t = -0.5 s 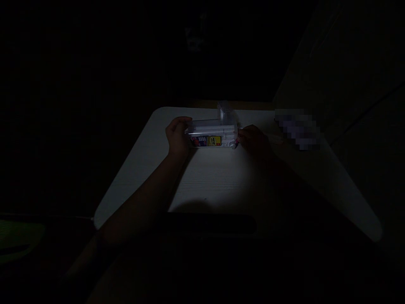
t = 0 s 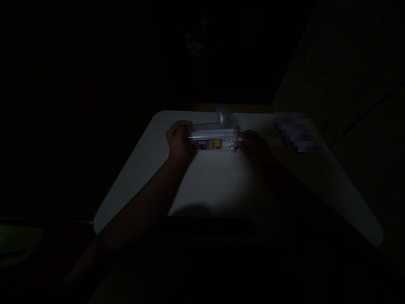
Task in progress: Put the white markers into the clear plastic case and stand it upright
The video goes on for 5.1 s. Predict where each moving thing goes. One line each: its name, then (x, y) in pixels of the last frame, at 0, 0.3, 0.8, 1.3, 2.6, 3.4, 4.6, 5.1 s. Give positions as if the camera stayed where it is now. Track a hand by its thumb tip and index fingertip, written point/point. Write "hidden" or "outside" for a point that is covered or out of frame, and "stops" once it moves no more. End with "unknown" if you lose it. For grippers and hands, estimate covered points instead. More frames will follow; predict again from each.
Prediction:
bunch of white markers: hidden hidden (220, 133) (230, 133) (249, 135) (254, 135) (258, 131) (258, 130)
right hand: (237, 142)/(232, 135) (239, 140)/(233, 133) (241, 140)/(235, 134) (243, 139)/(238, 132) (243, 143)/(236, 131) (248, 143)/(244, 131) (257, 137)/(252, 133) (233, 146)/(227, 146)

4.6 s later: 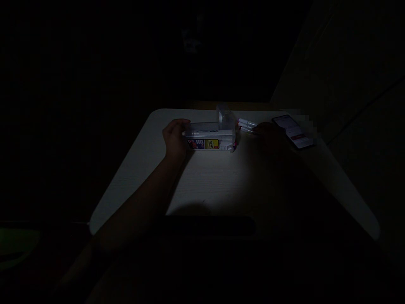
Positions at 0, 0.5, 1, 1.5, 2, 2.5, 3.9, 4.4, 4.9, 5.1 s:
bunch of white markers: hidden hidden (216, 133) (219, 133) (223, 134) (229, 134) (251, 140) (255, 139) (255, 136) (255, 135)
right hand: (255, 135)/(250, 131) (231, 145)/(225, 144) (236, 147)/(230, 140) (241, 143)/(238, 141) (243, 147)/(239, 141) (243, 145)/(236, 131) (252, 144)/(246, 139) (255, 144)/(250, 138) (245, 143)/(248, 126) (246, 142)/(253, 127)

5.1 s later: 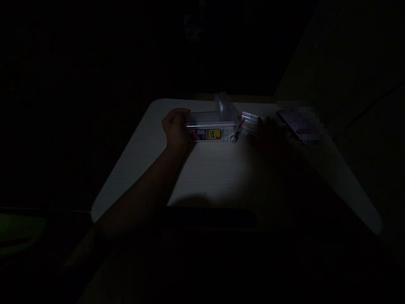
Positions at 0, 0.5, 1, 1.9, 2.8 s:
right hand: (249, 135)/(257, 120) (250, 139)/(251, 124) (252, 137)/(248, 128) (249, 129)/(246, 117) (238, 140)/(232, 134)

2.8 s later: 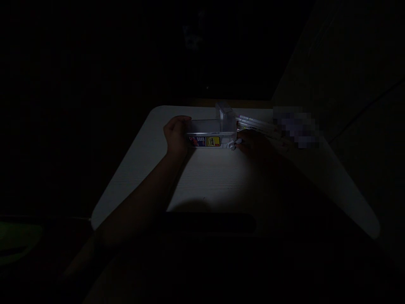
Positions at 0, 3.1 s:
white marker: (221, 140) (244, 143)
right hand: (237, 145)/(231, 138) (247, 148)/(240, 140)

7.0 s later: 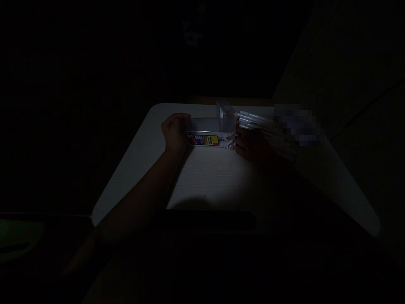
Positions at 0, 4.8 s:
right hand: (234, 145)/(230, 143) (241, 152)/(244, 124)

